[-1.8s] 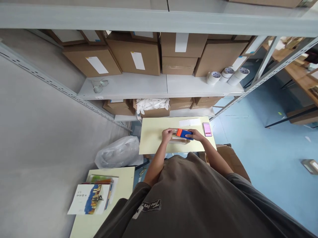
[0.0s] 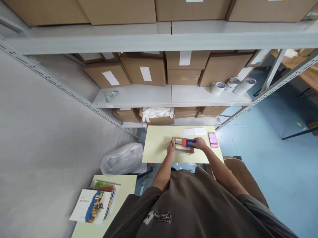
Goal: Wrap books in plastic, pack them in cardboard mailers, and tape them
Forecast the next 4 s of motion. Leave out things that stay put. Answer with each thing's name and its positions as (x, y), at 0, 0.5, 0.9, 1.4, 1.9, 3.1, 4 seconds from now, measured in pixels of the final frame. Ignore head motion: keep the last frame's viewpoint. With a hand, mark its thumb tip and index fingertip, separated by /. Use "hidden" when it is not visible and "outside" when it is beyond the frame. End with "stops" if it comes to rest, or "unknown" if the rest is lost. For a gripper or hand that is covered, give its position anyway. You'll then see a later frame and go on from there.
orange and blue tape dispenser: (189, 143) (200, 146) (207, 147) (178, 142) (180, 143) (171, 141) (208, 151)
small cardboard mailer box: (182, 145) (182, 146) (180, 143) (169, 142) (174, 143) (168, 142) (185, 144)
left hand: (174, 141)/(174, 142) (173, 141)/(174, 141) (172, 140)/(172, 142) (160, 137)/(161, 138) (168, 140)/(169, 141) (161, 137)/(161, 137) (177, 140)/(176, 140)
right hand: (187, 144)/(194, 144) (199, 145)/(205, 146) (205, 147)/(211, 149) (174, 142)/(181, 143) (178, 143)/(185, 143) (168, 141)/(174, 140) (206, 150)/(213, 152)

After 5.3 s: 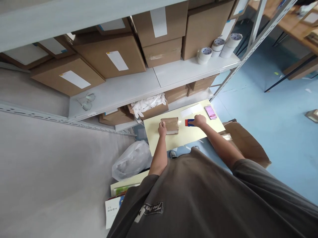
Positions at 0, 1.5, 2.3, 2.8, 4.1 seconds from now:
orange and blue tape dispenser: (190, 122) (198, 127) stops
small cardboard mailer box: (170, 126) (174, 122) stops
white adhesive label: (187, 112) (187, 112) (187, 112) (187, 111) (202, 104)
white adhesive label: (197, 108) (197, 108) (197, 108) (195, 108) (210, 100)
left hand: (163, 122)/(164, 123) (176, 132)/(171, 128) (185, 113)/(184, 109) (185, 113)/(182, 110) (201, 103)/(199, 103)
right hand: (190, 121)/(193, 117) (182, 134)/(182, 125) (194, 113)/(194, 108) (193, 118)/(189, 111) (213, 98)/(211, 99)

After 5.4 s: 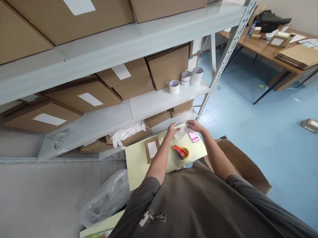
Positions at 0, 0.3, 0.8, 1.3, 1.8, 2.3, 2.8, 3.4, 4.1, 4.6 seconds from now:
white adhesive label: (179, 134) (171, 134) (151, 136) (154, 135) (164, 147) (160, 142) (135, 151) (127, 151) (154, 150) (157, 152)
white adhesive label: (187, 129) (179, 133) stops
label backing paper: hidden hidden hidden hidden hidden (160, 148) (150, 148) (138, 130) hidden hidden
left hand: (179, 129)/(178, 123) (173, 137)/(172, 137) (156, 142)/(155, 142) (159, 141)/(157, 141) (163, 146)/(163, 145) (158, 149)/(160, 147) (125, 154)/(130, 157) (116, 160)/(121, 159) (154, 160)/(150, 155) (155, 157)/(154, 161)
right hand: (189, 127)/(186, 126) (176, 132)/(170, 130) (163, 140)/(162, 141) (163, 141)/(164, 144) (162, 146)/(164, 147) (161, 148)/(162, 149) (155, 147)/(160, 147) (138, 126)/(141, 125) (151, 156)/(155, 157) (162, 154)/(163, 149)

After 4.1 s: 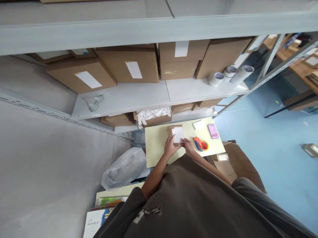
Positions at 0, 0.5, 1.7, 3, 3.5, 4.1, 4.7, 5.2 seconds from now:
small cardboard mailer box: (176, 134) (176, 134) (175, 135) (165, 134) (189, 128) (229, 149) (217, 155) (217, 155)
left hand: (180, 143)/(177, 138) (178, 141)/(177, 145) (180, 143)/(178, 145) (167, 146)/(164, 142) (194, 141)/(187, 131) (249, 153)/(239, 140) (236, 136)/(232, 129) (195, 132)/(192, 124)
right hand: (181, 139)/(182, 141) (185, 141)/(186, 136) (181, 139)/(184, 140) (169, 144)/(170, 143) (199, 142)/(199, 140) (261, 163)/(263, 162) (253, 143)/(252, 139) (208, 132)/(207, 126)

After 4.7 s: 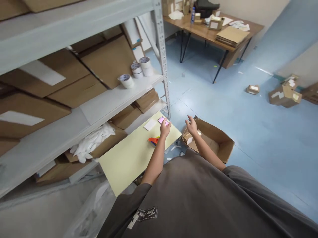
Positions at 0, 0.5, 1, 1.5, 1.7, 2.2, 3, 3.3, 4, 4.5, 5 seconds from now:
orange and blue tape dispenser: (154, 141) (154, 141) (154, 143) (159, 140) (158, 139) (140, 137) (123, 142) (127, 136) (129, 119) (127, 115) (121, 102)
left hand: (171, 122)/(167, 117) (132, 141)/(127, 135) (140, 147)/(136, 140) (152, 155)/(148, 150) (148, 155)/(145, 150) (120, 146)/(121, 141) (96, 157)/(103, 155) (106, 147)/(110, 144) (103, 126)/(108, 127) (92, 124)/(99, 124) (102, 130)/(83, 129)
right hand: (185, 120)/(186, 116) (142, 135)/(141, 129) (150, 141)/(149, 136) (157, 147)/(157, 144) (156, 145)/(156, 141) (136, 147)/(140, 140) (114, 155)/(118, 148) (120, 147)/(121, 140) (127, 127)/(127, 120) (125, 120)/(126, 115) (121, 106)/(118, 102)

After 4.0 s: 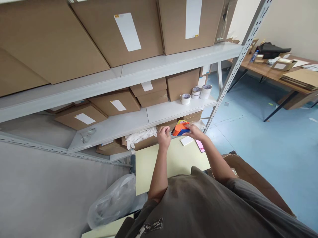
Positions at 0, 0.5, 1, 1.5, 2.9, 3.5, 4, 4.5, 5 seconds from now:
orange and blue tape dispenser: (180, 128) (180, 124) (177, 111) (174, 109) hidden hidden hidden hidden (176, 110)
white book with blue and yellow cover art: outside outside outside outside outside outside outside outside (133, 184)
left hand: (169, 127)/(170, 129) (164, 123)/(166, 124) (164, 129)/(152, 123) (159, 142)/(159, 140) outside outside outside outside (130, 211)/(124, 193)
right hand: (181, 134)/(182, 128) (182, 128)/(182, 124) (177, 116)/(176, 112) (174, 113)/(173, 107) outside outside outside outside (148, 184)/(142, 171)

